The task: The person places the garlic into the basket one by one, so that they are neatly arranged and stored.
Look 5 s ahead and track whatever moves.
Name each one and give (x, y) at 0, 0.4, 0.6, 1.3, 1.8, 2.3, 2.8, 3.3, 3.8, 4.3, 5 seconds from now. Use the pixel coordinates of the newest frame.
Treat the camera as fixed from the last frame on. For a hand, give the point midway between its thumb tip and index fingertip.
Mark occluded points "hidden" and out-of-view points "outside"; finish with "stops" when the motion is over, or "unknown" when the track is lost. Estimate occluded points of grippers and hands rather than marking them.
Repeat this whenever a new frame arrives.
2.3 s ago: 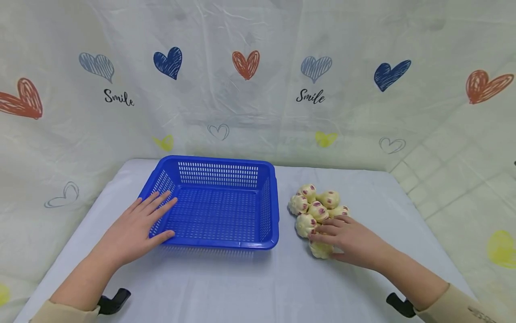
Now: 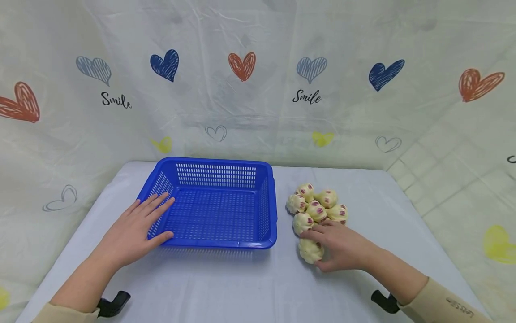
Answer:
white garlic bulb: (311, 250) (313, 251) (315, 252) (316, 252) (315, 249) (316, 250) (315, 250) (316, 248) (314, 232) (294, 207) (272, 188)
right hand: (315, 251) (315, 252) (314, 252) (317, 256) (321, 249) (329, 244) (327, 245) (329, 240) (328, 225) (308, 199) (281, 176)

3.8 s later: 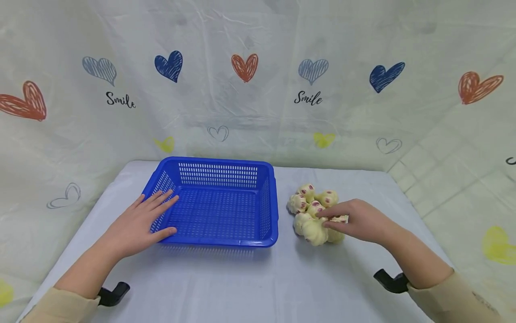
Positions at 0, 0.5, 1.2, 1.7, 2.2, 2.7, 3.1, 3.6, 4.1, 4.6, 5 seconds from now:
white garlic bulb: (314, 231) (295, 206) (273, 187) (256, 181) (251, 187) (251, 191) stops
right hand: (328, 225) (309, 199) (282, 175) (264, 170) (257, 180) (255, 184) (257, 185) (256, 184) (256, 181) (276, 187) (297, 201)

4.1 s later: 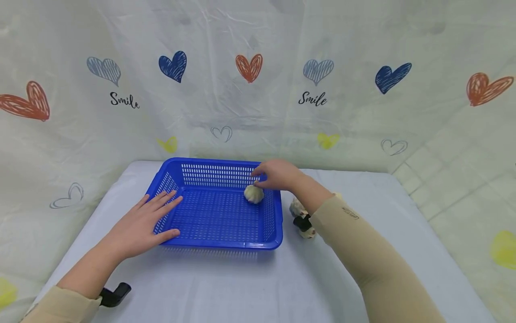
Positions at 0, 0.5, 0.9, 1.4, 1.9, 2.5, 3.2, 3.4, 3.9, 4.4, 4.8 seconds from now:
right hand: (259, 183) (280, 188) (301, 203) (321, 222) (319, 227) (313, 230) (309, 235) stops

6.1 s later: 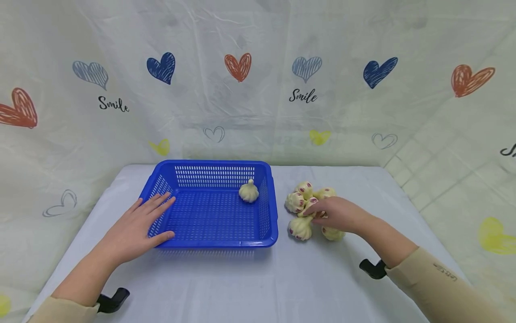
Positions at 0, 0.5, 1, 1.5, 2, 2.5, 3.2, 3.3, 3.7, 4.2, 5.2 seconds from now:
white garlic bulb: (300, 229) (299, 228) (302, 229) (302, 219) (297, 204) (278, 194) (249, 197) (248, 200) (249, 209) stops
right hand: (316, 222) (314, 223) (313, 223) (312, 211) (306, 194) (287, 185) (254, 188) (253, 192) (252, 201) stops

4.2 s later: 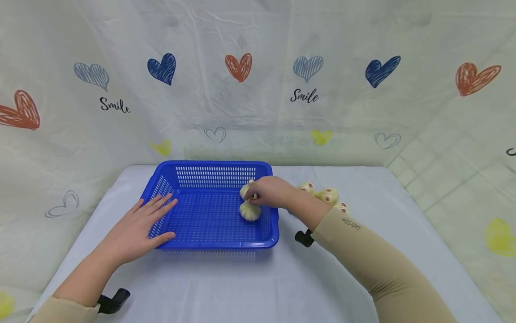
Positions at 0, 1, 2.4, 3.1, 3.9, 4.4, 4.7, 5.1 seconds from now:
white garlic bulb: (334, 232) (334, 232) (334, 232) (334, 230) (327, 235) (315, 235) stops
right hand: (254, 203) (253, 204) (312, 210) (342, 226) (336, 234) (322, 237) stops

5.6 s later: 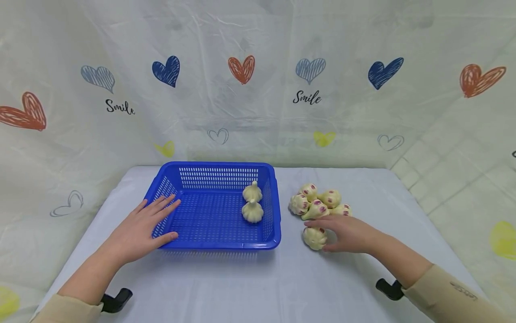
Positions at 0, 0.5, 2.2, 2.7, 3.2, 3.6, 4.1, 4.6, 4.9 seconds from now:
white garlic bulb: (315, 237) (316, 238) (315, 234) (316, 234) (317, 234) (317, 234) (314, 231) (314, 218) (310, 207)
right hand: (322, 238) (320, 240) (323, 236) (326, 234) (332, 229) (333, 229) (329, 226) (328, 211) (322, 200)

